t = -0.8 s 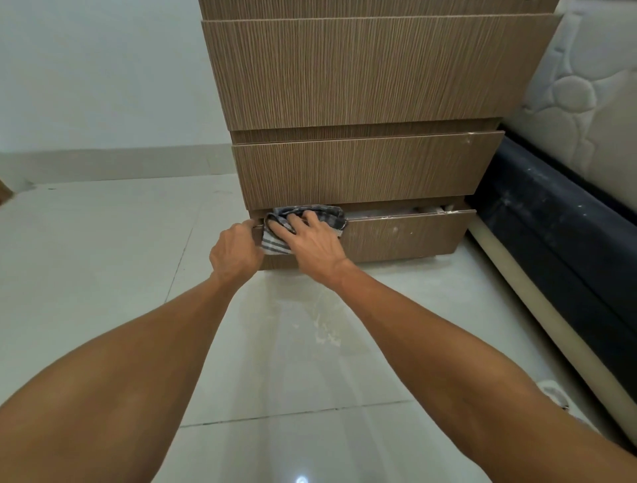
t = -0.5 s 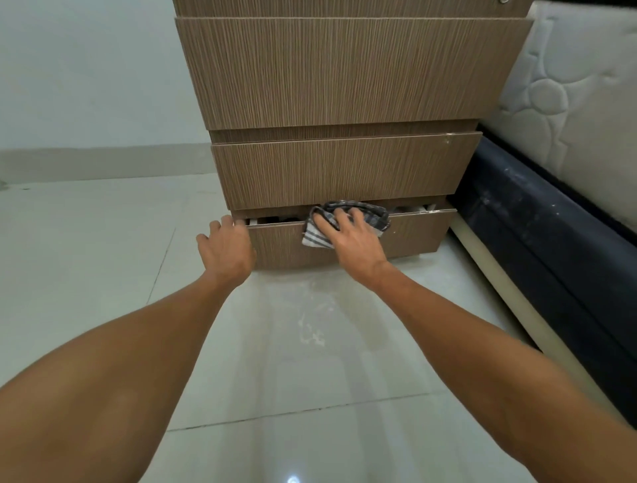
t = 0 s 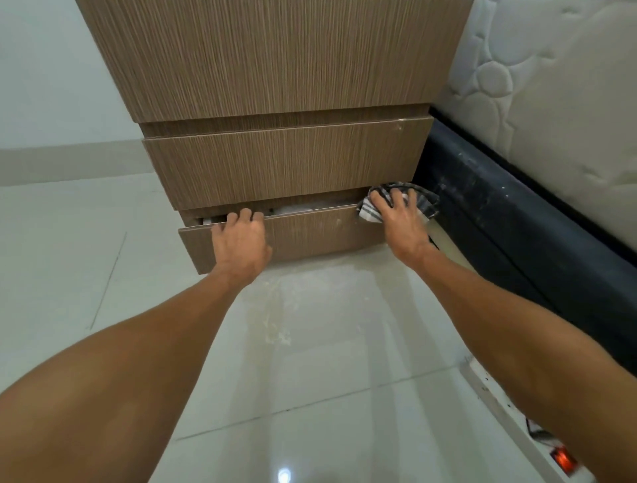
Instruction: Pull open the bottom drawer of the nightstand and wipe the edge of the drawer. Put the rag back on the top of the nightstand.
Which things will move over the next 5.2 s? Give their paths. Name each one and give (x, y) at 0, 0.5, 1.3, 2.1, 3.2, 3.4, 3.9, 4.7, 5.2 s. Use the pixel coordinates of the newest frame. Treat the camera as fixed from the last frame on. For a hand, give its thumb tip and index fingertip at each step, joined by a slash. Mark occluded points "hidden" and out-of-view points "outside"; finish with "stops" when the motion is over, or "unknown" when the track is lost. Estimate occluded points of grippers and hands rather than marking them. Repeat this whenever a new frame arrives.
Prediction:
gray plaid rag: (400, 201) (411, 248) (245, 255) (243, 265) (390, 249) (388, 252) (356, 236) (223, 271) (210, 280)
left hand: (262, 243)/(257, 217) (251, 233)/(250, 217) (180, 236)/(208, 213) (199, 253)/(208, 220) (224, 270)/(227, 220) (223, 272)/(227, 221) (187, 265)/(204, 224) (184, 262)/(201, 220) (173, 277)/(175, 266)
right hand: (401, 224)/(377, 191) (418, 241)/(424, 238) (240, 238)/(238, 229) (267, 264)/(260, 257) (398, 222)/(388, 235) (385, 238)/(385, 241) (357, 230)/(366, 227) (224, 270)/(220, 262) (223, 283)/(214, 275)

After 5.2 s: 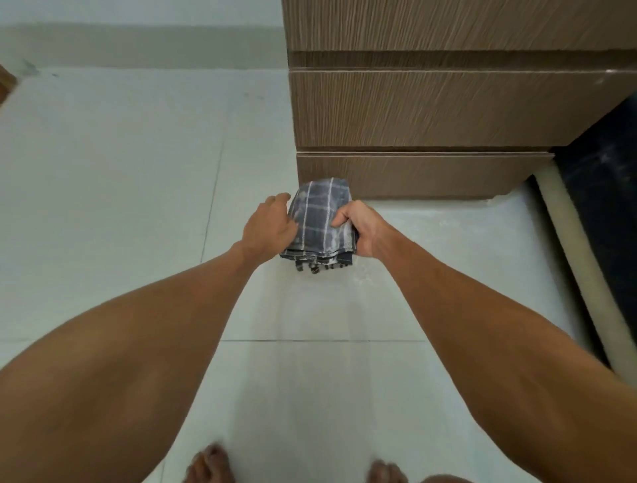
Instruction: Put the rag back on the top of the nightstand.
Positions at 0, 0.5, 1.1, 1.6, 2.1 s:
gray plaid rag: (320, 223) (313, 169) hidden hidden outside
left hand: (289, 216)/(288, 202) (231, 81)/(287, 148) unknown
right hand: (334, 230)/(323, 218) (349, 156)/(311, 160) unknown

